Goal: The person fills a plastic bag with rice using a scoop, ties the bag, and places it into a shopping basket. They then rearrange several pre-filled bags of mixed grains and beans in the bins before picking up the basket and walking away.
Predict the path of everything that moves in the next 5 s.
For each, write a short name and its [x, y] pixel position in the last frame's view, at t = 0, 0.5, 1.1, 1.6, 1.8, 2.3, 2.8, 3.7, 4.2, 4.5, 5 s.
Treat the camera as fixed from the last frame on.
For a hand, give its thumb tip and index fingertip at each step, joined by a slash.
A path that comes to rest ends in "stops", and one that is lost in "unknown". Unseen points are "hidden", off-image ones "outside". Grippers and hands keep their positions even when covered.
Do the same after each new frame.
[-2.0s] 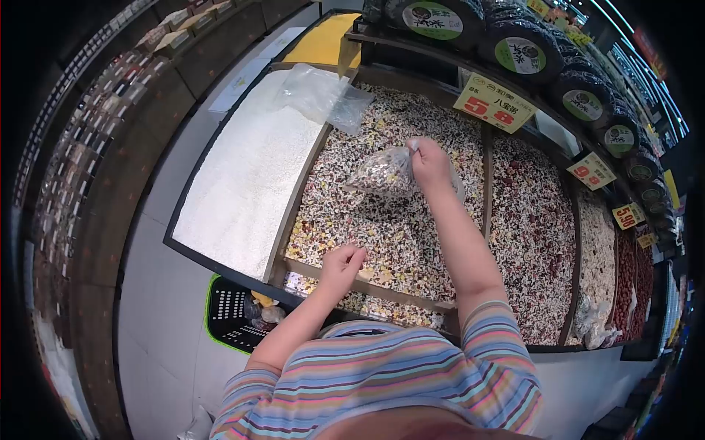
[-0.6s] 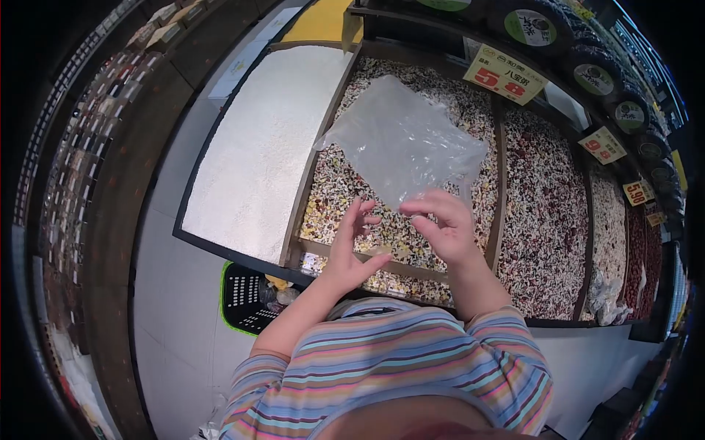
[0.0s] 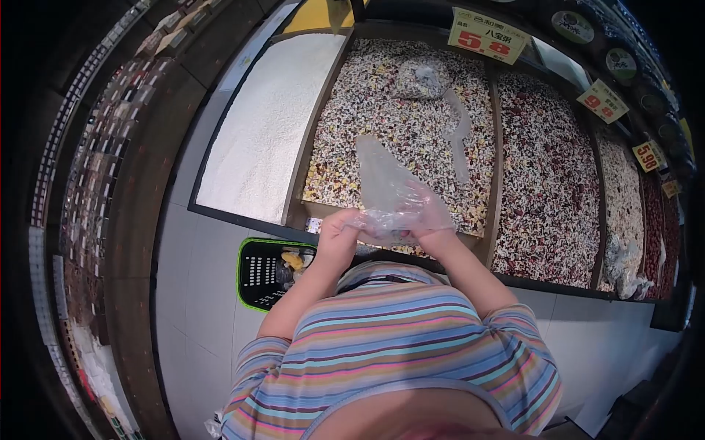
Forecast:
clear plastic rice bag: [394, 198] [429, 205] [387, 231] [371, 249] [368, 248] [369, 235] [364, 234] [280, 290] [242, 313] [237, 309] [256, 266]
translucent plastic scoop: [458, 123] [458, 123] [458, 123] [458, 123] [461, 121] [487, 128] [460, 152] [320, 193] [256, 219] [250, 207] [300, 151]
left hand: [362, 219]/[372, 228] [412, 259]/[413, 246] [337, 228]/[352, 220] [327, 245]/[342, 240] [325, 245]/[340, 237] [327, 236]/[344, 229] [323, 242]/[340, 233] [287, 321]/[296, 316] [225, 322]/[231, 315] [215, 317]/[220, 312] [246, 285]/[252, 281]
right hand: [397, 212]/[402, 188] [460, 191]/[449, 176] [428, 245]/[424, 245] [461, 156]/[451, 160] [458, 155]/[455, 157] [490, 192]/[483, 184] [453, 234]/[454, 223] [312, 287]/[317, 273] [262, 308]/[266, 293] [259, 298]/[261, 284] [284, 239]/[289, 223]

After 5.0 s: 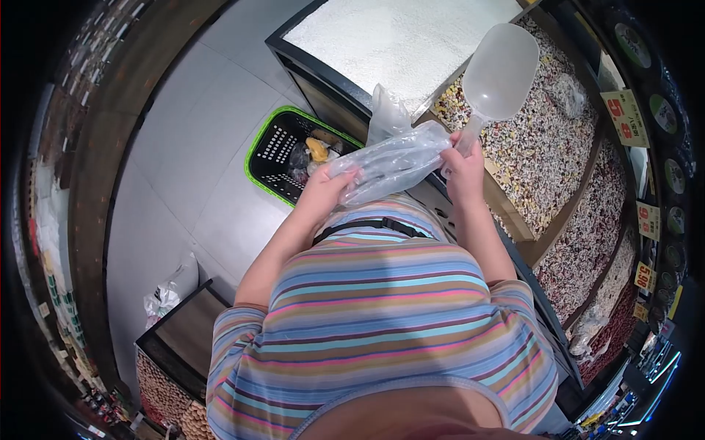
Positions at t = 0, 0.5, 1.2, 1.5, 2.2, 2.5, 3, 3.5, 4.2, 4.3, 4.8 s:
clear plastic rice bag: [388, 157] [327, 72] [372, 46] [376, 37] [333, 22] [343, 25] [358, 27] [364, 28] [366, 27] [366, 25] [361, 22]
translucent plastic scoop: [499, 80] [531, 76] [530, 84] [524, 76] [475, 20] [459, 9] [460, 11] [459, 18] [447, 7] [442, 7] [406, 14]
left hand: [354, 172]/[362, 170] [284, 92]/[298, 85] [341, 50]/[341, 45] [340, 39]/[343, 37] [295, 24]/[306, 23] [307, 23]/[317, 24] [325, 18]/[332, 19] [328, 14]/[343, 17] [327, 12]/[351, 18] [328, 10]/[352, 15] [338, 16]/[355, 18]
right hand: [444, 148]/[454, 135] [491, 127]/[495, 121] [498, 137]/[498, 129] [496, 134]/[498, 122] [464, 65]/[477, 57] [450, 50]/[458, 50] [444, 45]/[445, 47] [465, 56]/[450, 49] [473, 68]/[451, 57] [473, 72]/[449, 62] [455, 84]/[428, 77]

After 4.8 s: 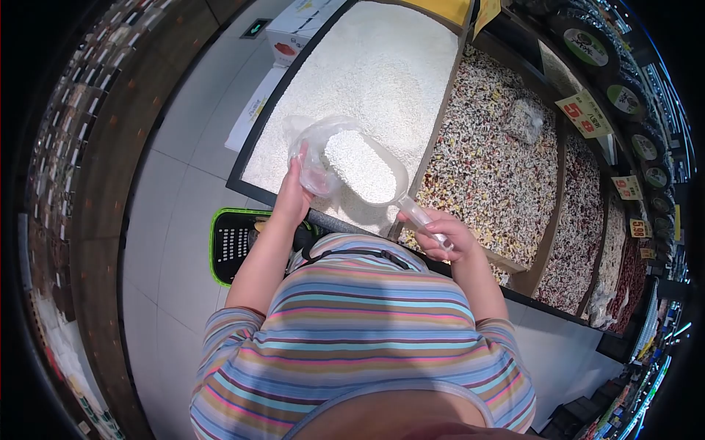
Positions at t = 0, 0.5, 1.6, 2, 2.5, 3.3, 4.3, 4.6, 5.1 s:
translucent plastic scoop: [369, 170] [360, 171] [358, 152] [397, 139] [434, 104] [422, 101] [404, 139] [376, 170] [345, 159]
left hand: [292, 159]/[307, 147] [326, 173]/[337, 164] [289, 156]/[305, 142] [287, 153]/[302, 139] [291, 153]/[306, 139] [293, 155]/[310, 143] [299, 160]/[312, 146] [315, 167]/[321, 151] [322, 177]/[331, 168]
right hand: [431, 225]/[403, 217] [407, 210]/[385, 206] [398, 220]/[396, 188] [430, 215]/[427, 190] [426, 153]/[439, 139] [421, 134]/[416, 132] [454, 202]/[429, 189] [441, 224]/[415, 215] [380, 217]/[376, 187]

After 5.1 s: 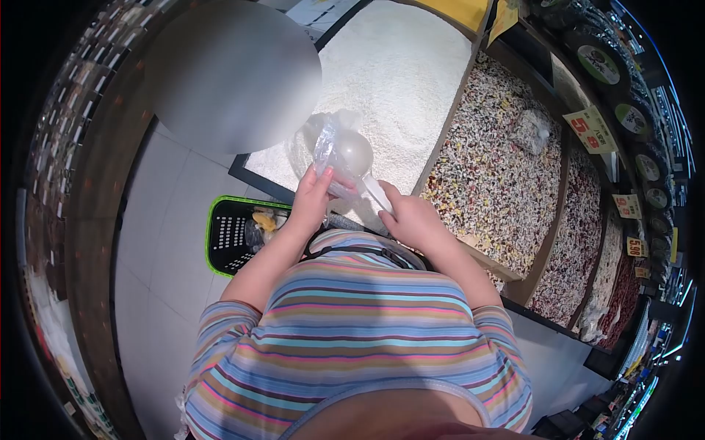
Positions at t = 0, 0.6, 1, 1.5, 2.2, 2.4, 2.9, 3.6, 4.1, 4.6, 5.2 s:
clear plastic rice bag: [324, 152] [333, 151] [337, 149] [336, 150] [338, 152] [338, 152] [338, 151] [332, 152] [327, 153] [335, 151] [337, 151]
translucent plastic scoop: [352, 154] [392, 154] [438, 147] [411, 111] [414, 118] [413, 125] [419, 131] [373, 171] [360, 155] [406, 158] [411, 123]
left hand: [329, 170]/[338, 161] [305, 155]/[317, 147] [309, 153]/[321, 144] stops
right hand: [383, 215]/[382, 184] [432, 228]/[434, 197] [437, 217]/[446, 194] [395, 161]/[408, 142] [437, 159]/[424, 147] [445, 168]/[426, 157] [463, 199]/[442, 182] [435, 224]/[405, 205] [406, 221]/[402, 186] [450, 237]/[448, 208] [410, 176]/[423, 151]

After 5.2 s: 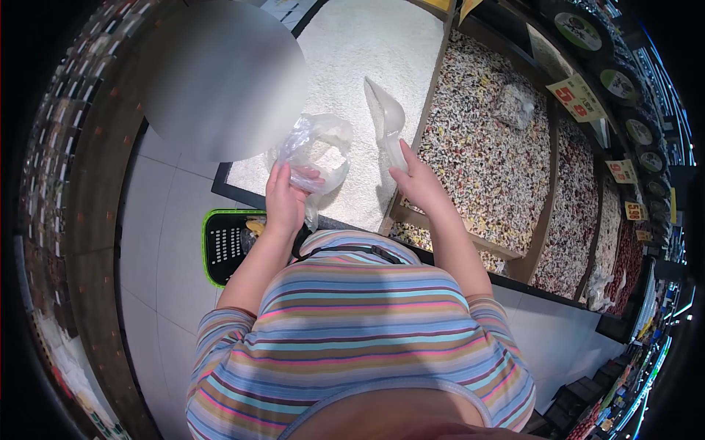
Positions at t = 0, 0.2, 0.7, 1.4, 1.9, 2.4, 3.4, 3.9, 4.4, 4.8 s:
translucent plastic scoop: [387, 114] [376, 101] [390, 118] [374, 172] [336, 162] [352, 153] [382, 104] [375, 108] stops
left hand: [283, 165]/[295, 154] [284, 165]/[297, 155] [287, 164]/[301, 155] [295, 167]/[307, 155] [307, 173]/[319, 164] [282, 162]/[294, 150] [287, 167]/[291, 154] [224, 150]/[217, 142] [224, 151]/[223, 158] [224, 150]/[223, 159]
right hand: [392, 170]/[403, 142] [381, 150]/[390, 128] [435, 164]/[420, 155] [458, 226]/[426, 214] [373, 221]/[366, 188] [406, 221]/[400, 188] [391, 171]/[398, 143] [373, 96]/[371, 93] [351, 86]/[350, 86] [355, 82]/[354, 82]

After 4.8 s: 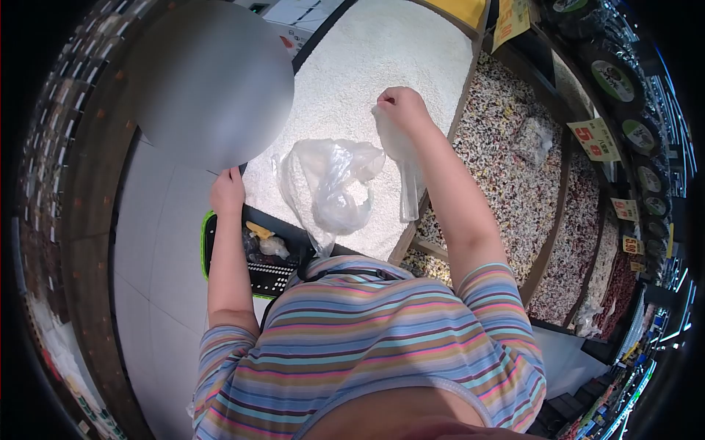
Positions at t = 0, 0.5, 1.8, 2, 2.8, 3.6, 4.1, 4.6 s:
clear plastic rice bag: [328, 186] [328, 186] [328, 186] [328, 186] [328, 186] [328, 186] [337, 189] [343, 196]
left hand: [234, 164]/[232, 170] [236, 164]/[233, 169] [236, 164]/[233, 170] [237, 165]/[234, 170] [237, 165]/[235, 170] [307, 177]/[299, 151] [319, 146]/[316, 142] [305, 144]/[308, 144]
right hand: [381, 105]/[380, 104] [421, 133]/[410, 132] [415, 180]/[405, 162] [388, 192]/[384, 174] [466, 206]/[472, 195] [367, 223]/[359, 213] [377, 215]/[368, 211] [414, 202]/[406, 201]

